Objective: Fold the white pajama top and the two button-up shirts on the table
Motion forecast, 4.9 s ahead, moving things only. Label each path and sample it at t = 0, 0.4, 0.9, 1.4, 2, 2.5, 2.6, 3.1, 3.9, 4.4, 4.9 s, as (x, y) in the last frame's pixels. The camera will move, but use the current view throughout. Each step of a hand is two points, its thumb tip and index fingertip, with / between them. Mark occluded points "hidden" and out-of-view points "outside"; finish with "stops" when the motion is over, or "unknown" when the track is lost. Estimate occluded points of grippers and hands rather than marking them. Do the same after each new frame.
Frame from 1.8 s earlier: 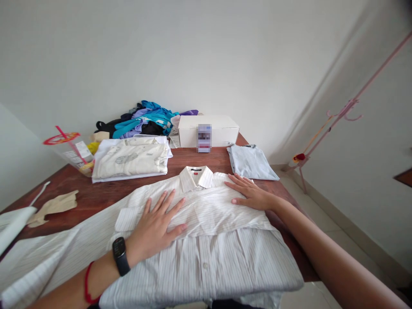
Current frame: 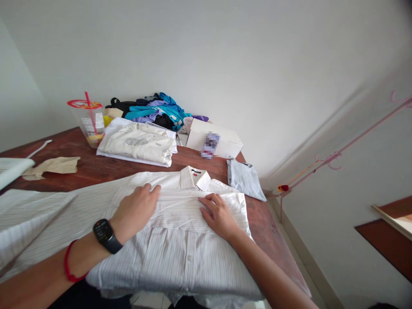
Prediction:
right hand: (204, 208)/(198, 200) (204, 208)/(197, 202) (204, 208)/(197, 203) (204, 208)/(200, 198) (203, 208)/(198, 196) (206, 205)/(200, 195) (207, 204)/(200, 194) (203, 211)/(204, 191) unknown

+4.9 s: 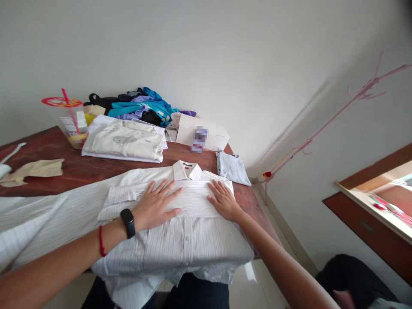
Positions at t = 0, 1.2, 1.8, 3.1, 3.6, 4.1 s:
white striped button-up shirt: (182, 222) (182, 222) (182, 222) (177, 233) (178, 226) (178, 236)
left hand: (179, 210)/(183, 190) (179, 211)/(181, 190) (180, 214)/(181, 190) (0, 252)/outside unknown
right hand: (207, 197)/(208, 184) (227, 194)/(225, 184) (221, 206)/(222, 192) (242, 200)/(233, 195) (240, 200)/(234, 196) (238, 200)/(233, 197)

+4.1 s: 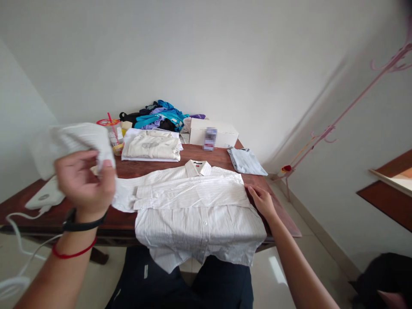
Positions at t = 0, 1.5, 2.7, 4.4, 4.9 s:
left hand: (108, 161)/(84, 149) (145, 178)/(147, 172) (155, 169)/(157, 166) unknown
right hand: (249, 187)/(244, 186) (210, 181)/(206, 176) (239, 182)/(237, 180) (130, 218)/(148, 196) (210, 181)/(210, 178)

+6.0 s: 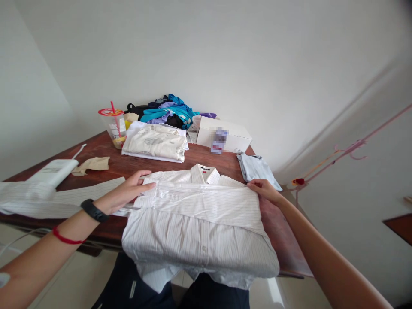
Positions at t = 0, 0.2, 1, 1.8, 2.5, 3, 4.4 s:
left hand: (156, 182)/(152, 173) (157, 187)/(155, 176) (159, 188)/(153, 169) (161, 183)/(159, 171) (168, 186)/(165, 170) (220, 206)/(226, 196) (208, 194)/(210, 178)
right hand: (247, 184)/(248, 189) (246, 186)/(248, 191) (236, 191)/(234, 187) (250, 186)/(255, 192) (250, 188)/(253, 193) (262, 229)/(261, 213) (238, 198)/(240, 187)

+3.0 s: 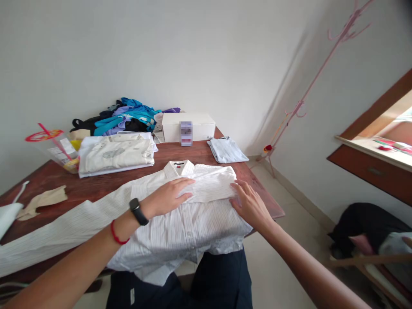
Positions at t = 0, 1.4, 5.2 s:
white striped button-up shirt: (183, 211) (185, 212) (179, 224)
left hand: (192, 194)/(196, 183) (183, 188)/(182, 172) (60, 239)/(59, 228)
right hand: (234, 199)/(231, 187) (211, 181)/(212, 171) (237, 171)/(234, 172)

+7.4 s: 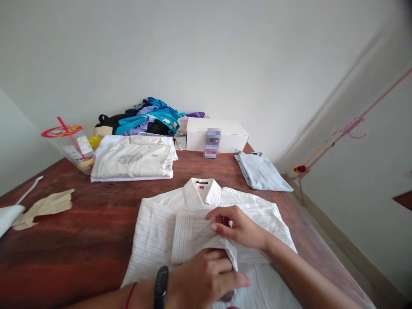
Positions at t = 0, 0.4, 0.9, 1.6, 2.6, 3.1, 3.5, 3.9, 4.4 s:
white striped button-up shirt: (205, 257) (205, 255) (205, 255) (206, 259) (205, 270) (206, 272) stops
left hand: outside/(248, 285) outside/(247, 305) (239, 271)/(240, 283) (202, 203)/(208, 215) (222, 237)/(220, 239) outside/(255, 259) outside/(259, 273) outside/(256, 263) (222, 250)/(222, 254)
right hand: (211, 228)/(206, 223) (214, 237)/(208, 224) (219, 230)/(219, 232) (223, 229)/(225, 230) (228, 216)/(229, 235) (239, 208)/(247, 231) (246, 253)/(241, 248) (237, 256)/(235, 251) (253, 251)/(241, 238)

